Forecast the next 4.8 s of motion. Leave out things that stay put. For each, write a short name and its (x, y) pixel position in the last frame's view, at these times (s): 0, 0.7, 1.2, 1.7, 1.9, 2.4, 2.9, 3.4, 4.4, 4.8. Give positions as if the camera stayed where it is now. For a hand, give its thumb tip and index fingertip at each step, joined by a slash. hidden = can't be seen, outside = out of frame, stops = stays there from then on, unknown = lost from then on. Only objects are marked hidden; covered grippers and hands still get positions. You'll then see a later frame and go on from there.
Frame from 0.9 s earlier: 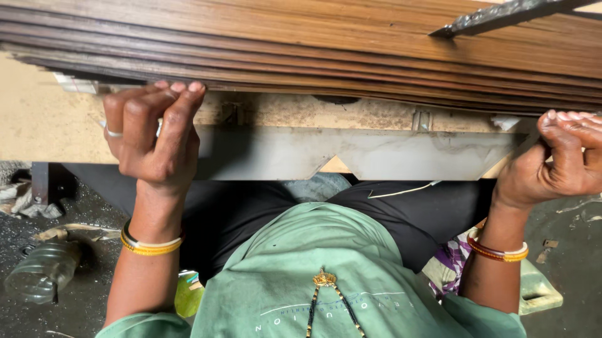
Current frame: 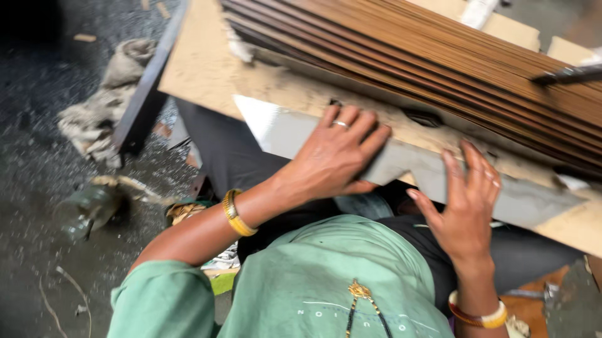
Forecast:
long grey notched trapezoid strip: (410, 161) (333, 118) (334, 79) (337, 84) (341, 81) (350, 82) (386, 97) (416, 106) (397, 102) (391, 99)
left hand: (367, 190)/(385, 127) (239, 71)/(233, 64) (216, 21)/(205, 7) (196, 13)/(195, 12) (201, 12)/(197, 10) (219, 26)/(213, 27) (219, 35)/(214, 31) (394, 109)/(402, 95) (284, 60)/(276, 63) (298, 64)/(288, 60)
right hand: (405, 191)/(447, 151) (459, 185)/(460, 186) (461, 173)/(461, 169) (487, 194)/(489, 183) (488, 178)/(490, 166) (486, 146)/(498, 146) (477, 134)/(486, 145) (476, 130)/(479, 147) (492, 137)/(486, 148) (490, 143)/(485, 150)

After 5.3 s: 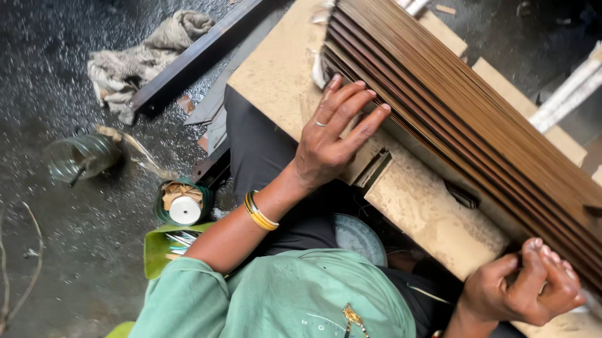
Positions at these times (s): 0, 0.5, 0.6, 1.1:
left hand: (370, 122)/(387, 105) (372, 138)/(391, 110) (374, 140)/(390, 111) (380, 132)/(402, 106)
right hand: (529, 268)/(519, 249) (533, 276)/(532, 256) (534, 275)/(533, 255) (533, 272)/(542, 258)

